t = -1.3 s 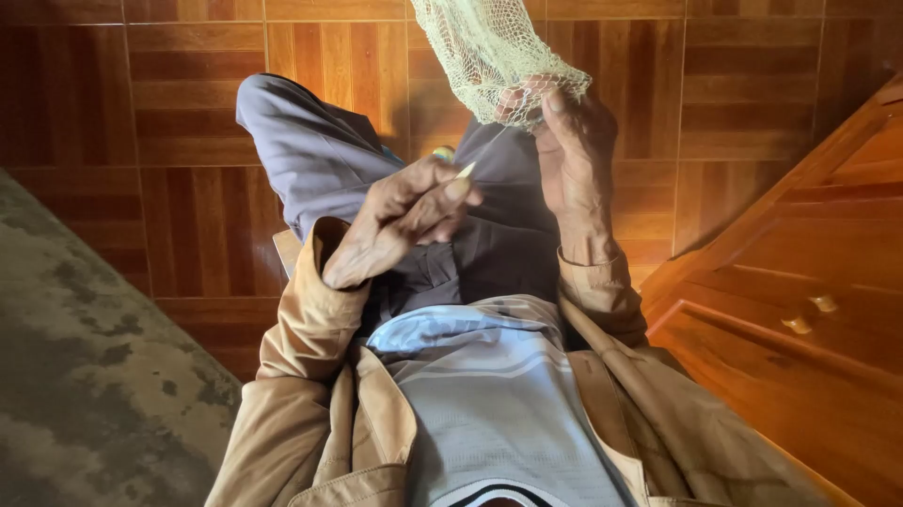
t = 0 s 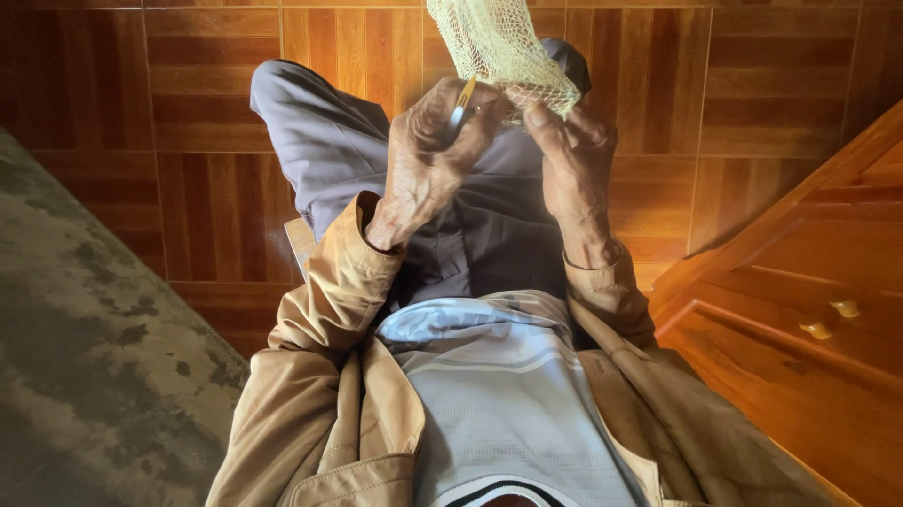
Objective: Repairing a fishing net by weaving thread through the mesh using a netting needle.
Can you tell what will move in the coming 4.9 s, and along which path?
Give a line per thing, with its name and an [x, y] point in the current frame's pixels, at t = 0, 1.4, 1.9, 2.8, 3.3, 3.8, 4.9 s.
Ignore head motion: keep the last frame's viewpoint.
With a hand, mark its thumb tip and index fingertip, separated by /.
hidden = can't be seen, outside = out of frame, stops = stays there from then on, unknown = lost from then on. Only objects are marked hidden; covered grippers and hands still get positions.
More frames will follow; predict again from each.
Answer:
pale green fishing net: [505, 54] [511, 65] [516, 65] [519, 62] stops
netting needle with thread: [460, 108] [440, 131] [433, 145] [483, 170] [495, 132] [487, 130] [468, 138]
left hand: [355, 135]/[408, 109] [435, 153]/[456, 148] [432, 157]/[447, 163] [499, 188]/[510, 153] [524, 156]/[515, 118] [506, 150]/[517, 131] [483, 149]/[479, 145]
right hand: [532, 110]/[554, 49] [557, 105]/[562, 77] [565, 102]/[573, 127] [570, 99]/[580, 137] [568, 99]/[571, 109] [563, 101]/[571, 70] [555, 102]/[564, 68]

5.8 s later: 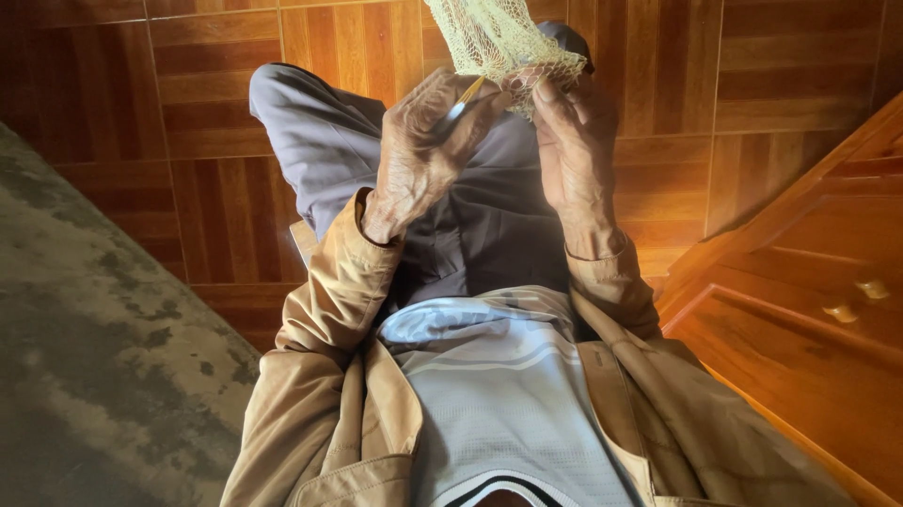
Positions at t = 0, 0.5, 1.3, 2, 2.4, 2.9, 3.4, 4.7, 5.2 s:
pale green fishing net: [504, 45] [506, 45] [516, 48] [518, 49] [514, 52] stops
netting needle with thread: [461, 104] [461, 96] [456, 96] [455, 101] [452, 99] [454, 99] [465, 93] [494, 103] [504, 101]
left hand: [500, 110]/[496, 88] [497, 103]/[505, 94] [483, 115]/[497, 96] [495, 114]/[496, 104] [500, 105]/[494, 110] [500, 111]/[499, 105] [459, 129]/[483, 99] [480, 107]/[491, 89] [491, 110]/[503, 88]
right hand: [541, 89]/[547, 80] [528, 101]/[540, 75] [525, 96]/[556, 85] [525, 89]/[557, 36] [536, 97]/[547, 90] [529, 97]/[551, 81] [525, 97]/[555, 49] [525, 106]/[547, 98] [521, 106]/[548, 69]

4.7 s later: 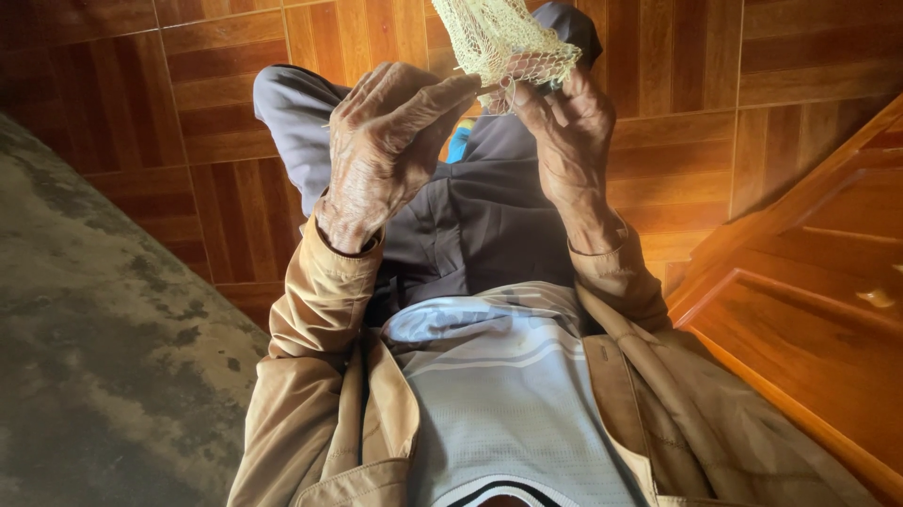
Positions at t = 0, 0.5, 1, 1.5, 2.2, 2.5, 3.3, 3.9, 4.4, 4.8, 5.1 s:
netting needle with thread: [480, 92] [491, 89] [491, 90] [490, 90] [500, 92] [508, 90] [519, 90] [498, 90] stops
left hand: [467, 96]/[474, 77] [479, 99]/[487, 76] [476, 99]/[485, 81] [476, 99]/[485, 75] [482, 98]/[496, 91] [494, 96]/[507, 86] [504, 85]/[517, 68] [487, 90]/[493, 73] [484, 90]/[484, 74] [483, 88]/[486, 72] [485, 89]/[492, 77]
right hand: [520, 92]/[544, 82] [516, 92]/[542, 52] [515, 95]/[538, 78] [519, 96]/[542, 75] [516, 97]/[538, 71] [518, 98]/[544, 64] [522, 98]/[547, 68] [521, 95]/[551, 64] [521, 92]/[559, 39] [522, 92]/[552, 43] [528, 92]/[553, 97]

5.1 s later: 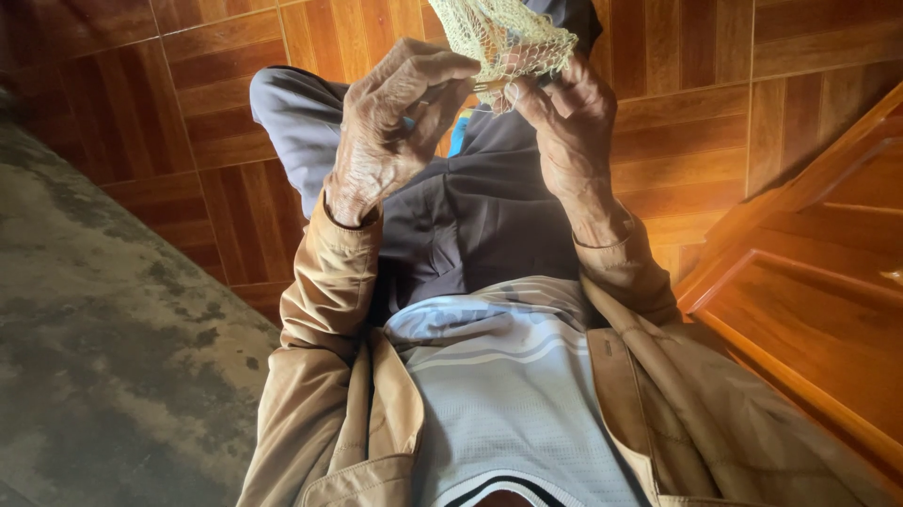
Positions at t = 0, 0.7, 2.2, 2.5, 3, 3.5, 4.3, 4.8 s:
pale green fishing net: [499, 38] [507, 35] [511, 38] [513, 39] [514, 39] [513, 39] [524, 24] [527, 25]
netting needle with thread: [483, 85] [484, 81] [488, 81] [494, 80] [497, 83] [495, 83] [436, 92] [401, 98]
left hand: [469, 84]/[474, 72] [464, 80]/[471, 70] [468, 78]/[477, 69] [469, 79]/[479, 74] [482, 82]/[492, 71] [479, 79]/[488, 72] [539, 80]/[545, 46] [533, 67]/[541, 47]
right hand: [519, 82]/[545, 86] [518, 78]/[542, 71] [520, 81]/[547, 60] [520, 79]/[555, 39] [515, 80]/[546, 52] [512, 78]/[563, 26] [524, 88]/[549, 51] [524, 94]/[549, 77]

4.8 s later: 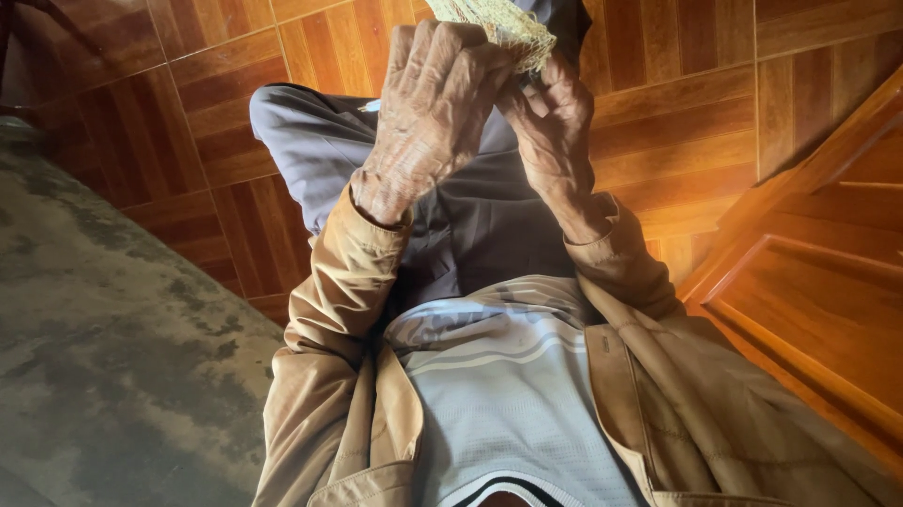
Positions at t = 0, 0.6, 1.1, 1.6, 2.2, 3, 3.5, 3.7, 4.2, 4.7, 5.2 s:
pale green fishing net: [497, 24] [469, 54] [470, 47] [471, 41] [472, 45] [468, 49] [482, 47] stops
netting needle with thread: [375, 106] [563, 141] [691, 234] [774, 326] [753, 323] [763, 354] [493, 203] [467, 194] [462, 162] [460, 155] [459, 154]
left hand: [505, 65]/[509, 45] [603, 192]/[695, 168] [747, 250]/[792, 222] [677, 307]/[774, 318] [699, 302]/[751, 312] [708, 358]/[766, 351] [499, 174]/[508, 156] [473, 160]/[480, 147] [472, 132]/[477, 121] stops
right hand: [504, 92]/[526, 74] [498, 96]/[523, 64] [479, 93]/[511, 39] [488, 86]/[512, 42] [488, 77]/[516, 31] [486, 77]/[506, 43] [501, 80]/[529, 48] [493, 83]/[523, 41] [496, 88]/[524, 48] stops

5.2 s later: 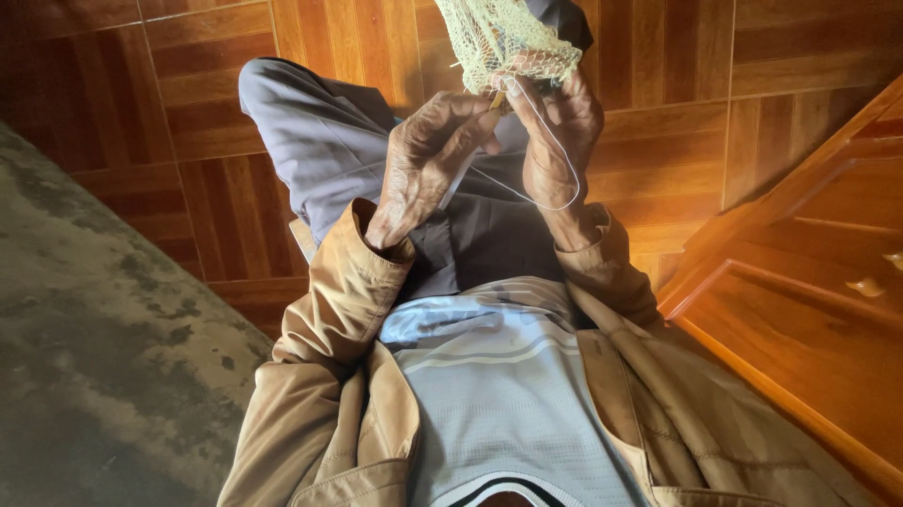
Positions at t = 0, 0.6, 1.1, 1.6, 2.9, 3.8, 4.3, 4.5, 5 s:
pale green fishing net: [504, 42] [503, 46] [497, 44] [502, 49] [502, 55] [504, 61] [509, 57] stops
netting needle with thread: [473, 149] [477, 155] [477, 107] [485, 123] [375, 190] [339, 184] [467, 127] [468, 147] [463, 187]
left hand: [484, 125]/[492, 112] [505, 125]/[483, 78] [484, 120]/[494, 101] [467, 141]/[476, 115] [369, 198]/[381, 179] [349, 180]/[367, 165] [462, 142]/[466, 124] [479, 159]/[481, 144] [494, 184]/[495, 167]
right hand: [509, 88]/[541, 56] [523, 110]/[557, 68] [512, 114]/[547, 81] [520, 95]/[528, 86] [508, 94]/[528, 70] [506, 92]/[533, 60] [512, 94]/[556, 51] [512, 88]/[546, 58] [516, 92]/[540, 82]

